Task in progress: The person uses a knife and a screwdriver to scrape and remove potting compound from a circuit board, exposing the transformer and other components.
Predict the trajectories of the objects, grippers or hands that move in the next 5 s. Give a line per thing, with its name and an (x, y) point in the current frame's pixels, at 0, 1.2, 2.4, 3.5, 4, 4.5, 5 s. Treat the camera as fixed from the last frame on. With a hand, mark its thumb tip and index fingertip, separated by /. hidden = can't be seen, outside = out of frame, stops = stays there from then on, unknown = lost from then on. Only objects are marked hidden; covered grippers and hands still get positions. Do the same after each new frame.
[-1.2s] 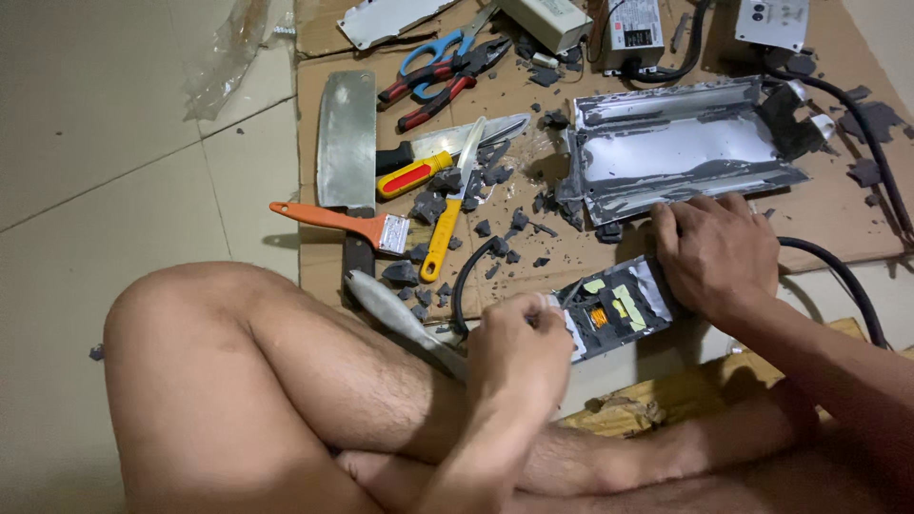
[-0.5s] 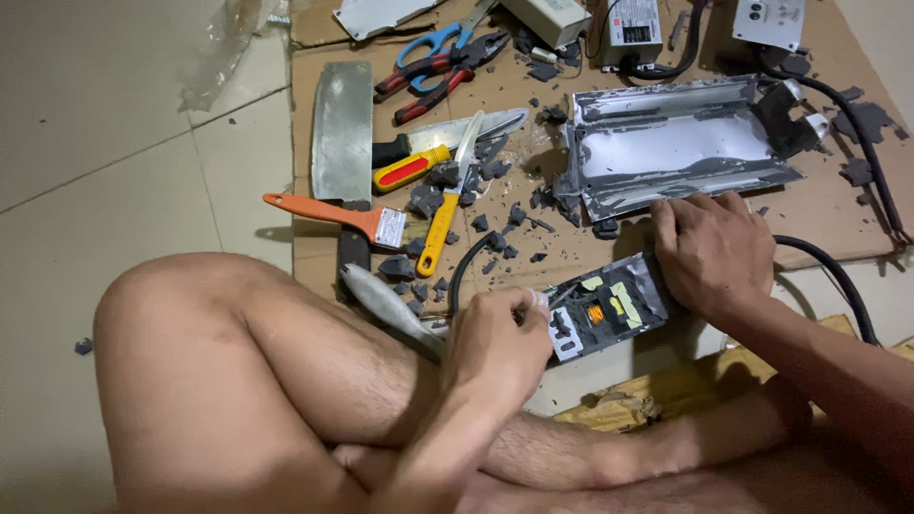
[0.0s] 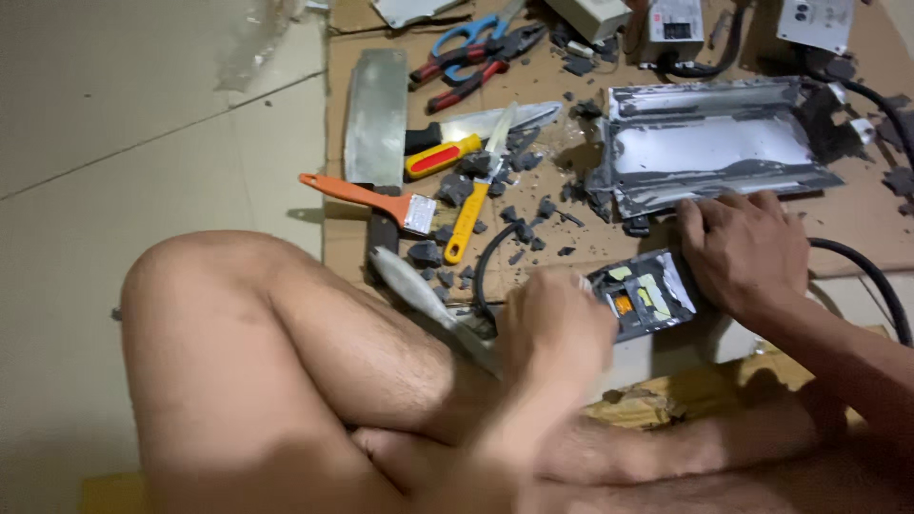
potted circuit board with black cables: (660, 288) (662, 294) (660, 293) (659, 294) (651, 291) (650, 297) (648, 259)
screwdriver with a whitish handle: (583, 284) (544, 279) hidden (572, 335) (555, 328) (544, 339) (530, 300)
left hand: (572, 319)/(604, 328) (557, 273)/(558, 287) (570, 325)/(583, 340) (602, 391)/(605, 398) (564, 343)/(571, 332) (539, 371)/(546, 335) (526, 327)/(537, 297)
right hand: (685, 205)/(690, 234) (692, 203)/(696, 234) (693, 202)/(700, 232) (692, 200)/(697, 227) (688, 199)/(699, 226) (657, 341)/(627, 255) (617, 315)/(641, 225)

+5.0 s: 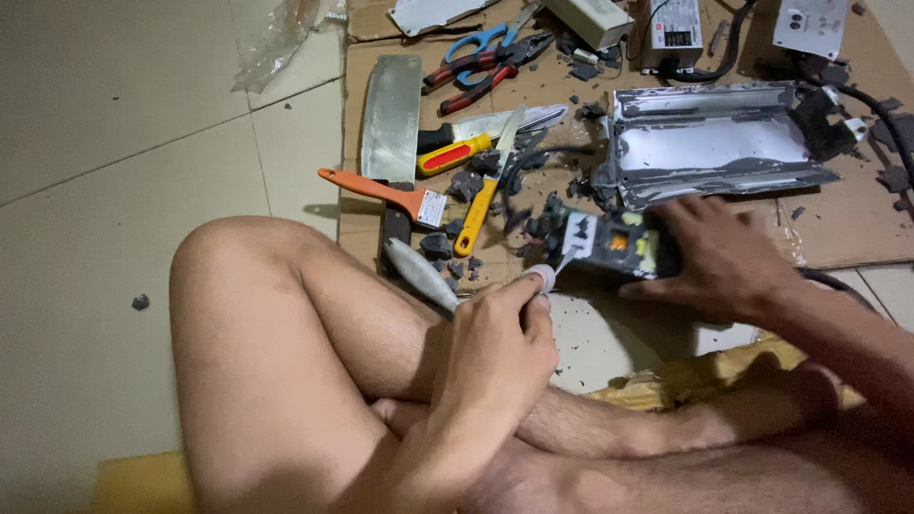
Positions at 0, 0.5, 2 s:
screwdriver with a whitish handle: (541, 277) (549, 262) (533, 256)
left hand: (538, 301)/(548, 275) (547, 279)/(551, 261) (544, 272)/(547, 265)
right hand: (624, 301)/(647, 217) (586, 282)/(634, 212) (562, 232)/(592, 193)

